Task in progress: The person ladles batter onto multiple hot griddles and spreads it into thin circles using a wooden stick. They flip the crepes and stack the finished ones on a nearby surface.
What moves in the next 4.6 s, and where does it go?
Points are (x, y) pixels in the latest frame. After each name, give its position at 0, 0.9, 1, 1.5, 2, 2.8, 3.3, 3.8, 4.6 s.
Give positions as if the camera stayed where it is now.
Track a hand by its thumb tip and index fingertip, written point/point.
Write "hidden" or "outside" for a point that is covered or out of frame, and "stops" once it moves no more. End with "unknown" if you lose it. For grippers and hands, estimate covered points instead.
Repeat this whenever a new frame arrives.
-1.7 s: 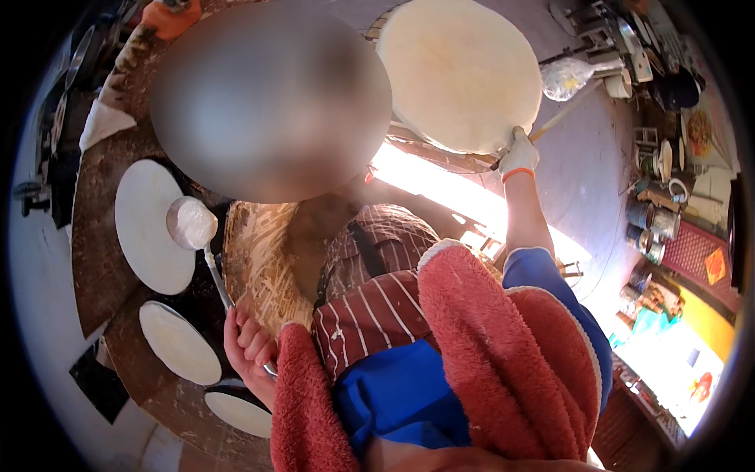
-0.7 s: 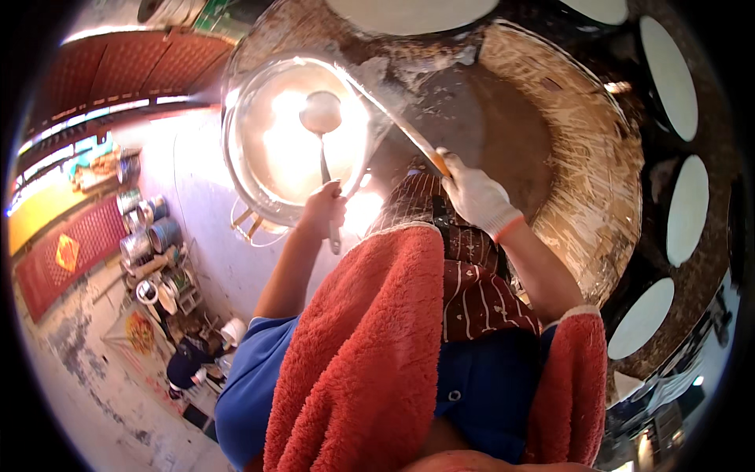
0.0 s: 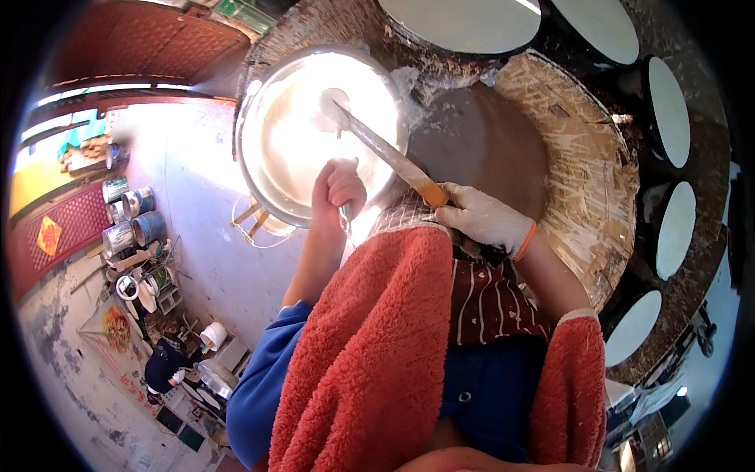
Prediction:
metal ladle: (339, 144) (316, 165) (407, 160) (603, 348) (526, 423) (588, 432) (625, 404) (633, 385) (625, 389)
flat wooden spreading stick: (389, 153) (527, 159) (608, 160) (550, 382) (495, 411) (507, 411) (503, 414) (508, 412) (519, 416)
left hand: (340, 155)/(329, 175) (333, 225)/(326, 252) (398, 227)/(387, 253) (592, 344)/(590, 350) (519, 421)/(524, 417) (586, 424)/(590, 422) (621, 396)/(624, 392) (629, 377)/(631, 374) (618, 382)/(618, 383)
right hand: (441, 215)/(433, 204) (551, 246)/(560, 223) (574, 263)/(585, 244) (515, 377)/(517, 375) (496, 391)/(490, 388) (516, 400)/(509, 394) (513, 400)/(503, 393) (509, 403)/(500, 398) (508, 410)/(505, 406)

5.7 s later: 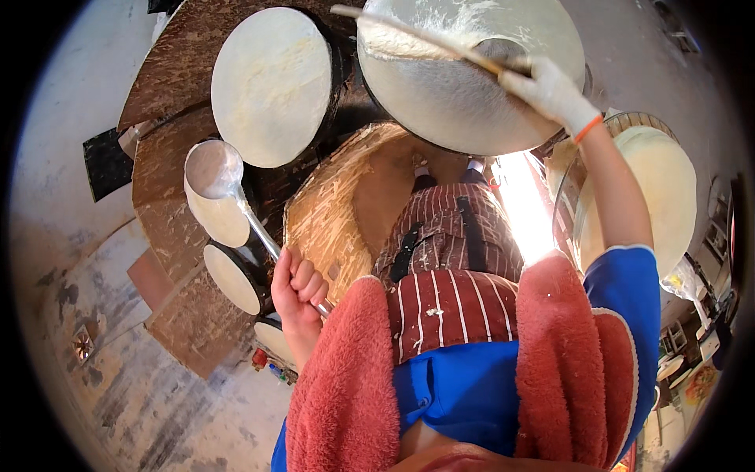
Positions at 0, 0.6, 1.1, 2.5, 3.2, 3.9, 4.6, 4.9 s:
metal ladle: (251, 221) (226, 214) (210, 223) (224, 211) (276, 219) (284, 223) (431, 113) (437, 106)
flat wooden spreading stick: (431, 41) (429, 105) (458, 133) (438, 161) (539, 151) (533, 105) (529, 97) (546, 117)
left hand: (284, 244)/(291, 265) (246, 238)/(248, 257) (230, 242)/(230, 258) (242, 235)/(241, 254) (294, 248)/(290, 270) (314, 253)/(313, 278) (438, 131)/(437, 151) (451, 125)/(441, 140)
right hand: (512, 83)/(512, 73) (416, 192)/(421, 190) (417, 179)/(407, 180) (439, 208)/(428, 211) (533, 222)/(511, 227) (546, 171)/(537, 170) (526, 175)/(523, 176) (517, 180)/(509, 185)

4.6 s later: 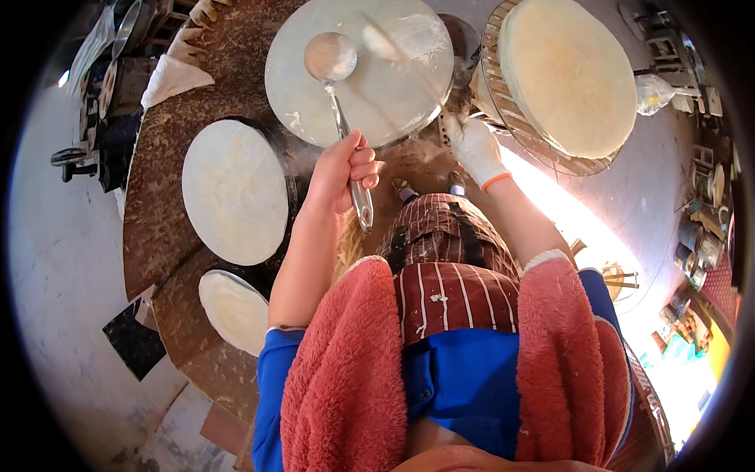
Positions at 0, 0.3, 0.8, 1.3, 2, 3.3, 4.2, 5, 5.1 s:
metal ladle: (341, 120) (345, 116) (306, 147) (287, 288) (337, 333) (346, 333) (330, 436) (318, 438) (317, 451)
flat wooden spreading stick: (407, 65) (433, 69) (388, 110) (363, 136) (367, 185) (365, 140) (275, 286) (192, 324) (172, 305)
thin round crepe: (235, 312) (235, 312) (235, 312) (235, 312) (235, 312) (235, 312) (235, 312) (214, 320) (206, 308)
left hand: (356, 130)/(365, 144) (364, 122)/(365, 137) (310, 173)/(311, 194) (305, 300)/(314, 311) (355, 340)/(363, 350) (364, 339)/(372, 348) (355, 437)/(366, 437) (346, 448)/(355, 450) (345, 452)/(356, 452)
right hand: (451, 117)/(456, 124) (453, 129)/(456, 142) (435, 144)/(444, 146) (438, 172)/(438, 162) (438, 198)/(437, 188) (445, 156)/(437, 137) (328, 284)/(325, 275) (205, 331)/(203, 317) (178, 313)/(179, 302)

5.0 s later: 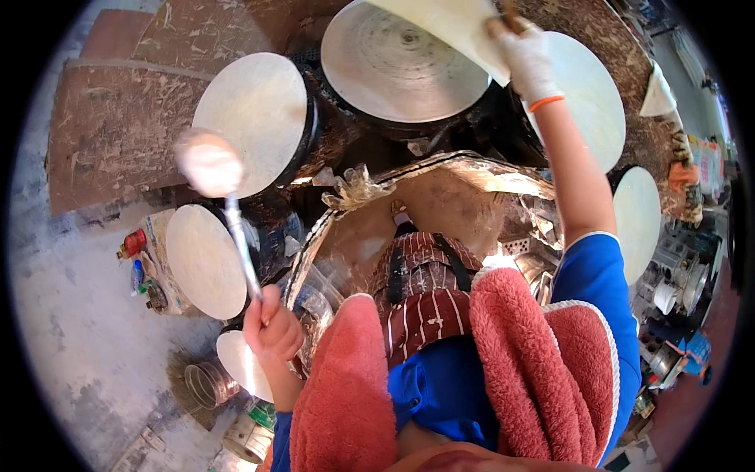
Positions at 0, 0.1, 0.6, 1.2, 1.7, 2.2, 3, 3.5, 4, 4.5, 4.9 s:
metal ladle: (235, 227) (219, 249) (518, 254) (575, 298) (499, 297) (357, 411) (371, 442) outside (374, 467) (368, 347) (435, 75)
flat wooden spreading stick: (498, 9) (575, 31) (616, 306) (581, 405) (630, 312) (345, 377) (369, 428) outside (332, 390) (480, 183) (512, 90)
thin round crepe: (448, 24) (495, 33) (646, 293) (606, 360) (615, 339) stops
left hand: (255, 300)/(265, 320) (274, 317)/(284, 335) (489, 287)/(487, 306) (557, 315)/(555, 331) (481, 321)/(480, 338) (377, 407)/(387, 412) (375, 443)/(384, 445) outside (398, 463)/(407, 464) (381, 366)/(385, 382) (447, 98)/(440, 115)
right hand: (488, 24)/(490, 25) (563, 29)/(562, 32) (670, 323)/(666, 322) (568, 386)/(565, 386) (597, 334)/(592, 333) (403, 370)/(392, 366) (393, 422)/(390, 413) (363, 468)/outside (396, 378)/(380, 377) (506, 264)/(505, 243) (513, 169)/(516, 154)

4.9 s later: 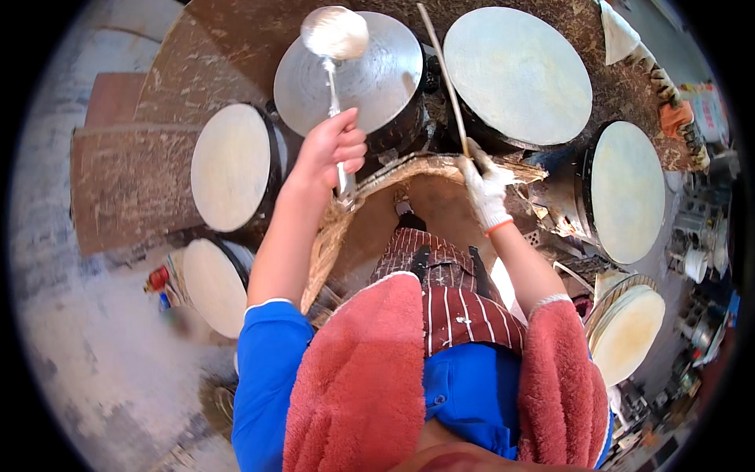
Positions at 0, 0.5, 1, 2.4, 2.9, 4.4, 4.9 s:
metal ladle: (334, 94) (303, 49) (209, 76) (201, 166) (207, 194) (192, 270) (187, 265)
flat wooden spreading stick: (445, 80) (403, 65) (405, 54) (341, 43) (321, 57) (315, 118) (317, 112)
left hand: (354, 110)/(346, 127) (308, 82)/(303, 95) (223, 94)/(221, 107) (220, 182)/(224, 192) (231, 208)/(238, 216) (212, 285)/(216, 300) (205, 280)/(208, 294)
right hand: (463, 159)/(469, 143) (405, 120)/(413, 116) (388, 100)/(398, 98) (385, 61)/(388, 58) (370, 60)/(372, 57) (318, 168)/(316, 172) (320, 152)/(315, 163)

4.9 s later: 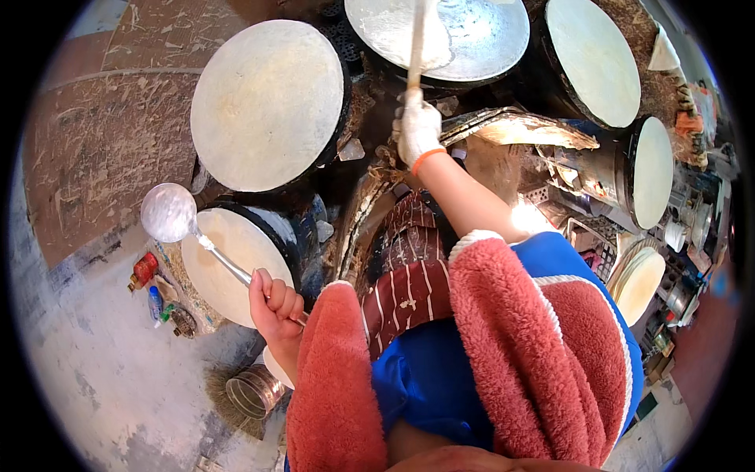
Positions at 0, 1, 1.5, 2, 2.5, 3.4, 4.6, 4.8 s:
metal ladle: (218, 255) (245, 198) (308, 161) (375, 134) (364, 135) (446, 40) (428, 32) (438, 35)
flat wooden spreading stick: (416, 41) (447, 87) (482, 96) (517, 56) (531, 36) (493, 14) (499, 22) (439, 74)
left hand: (252, 272)/(264, 294) (287, 233)/(298, 259) (347, 204)/(361, 233) (405, 188)/(423, 217) (404, 175)/(421, 204) (456, 60)/(466, 70) (424, 53)/(428, 71) (426, 55)/(430, 72)
right hand: (413, 89)/(403, 102) (471, 138)/(459, 155) (527, 145)/(517, 164) (550, 104)/(540, 121) (551, 86)/(538, 98) (528, 67)/(524, 83) (521, 80)/(515, 95) (492, 112)/(493, 123)

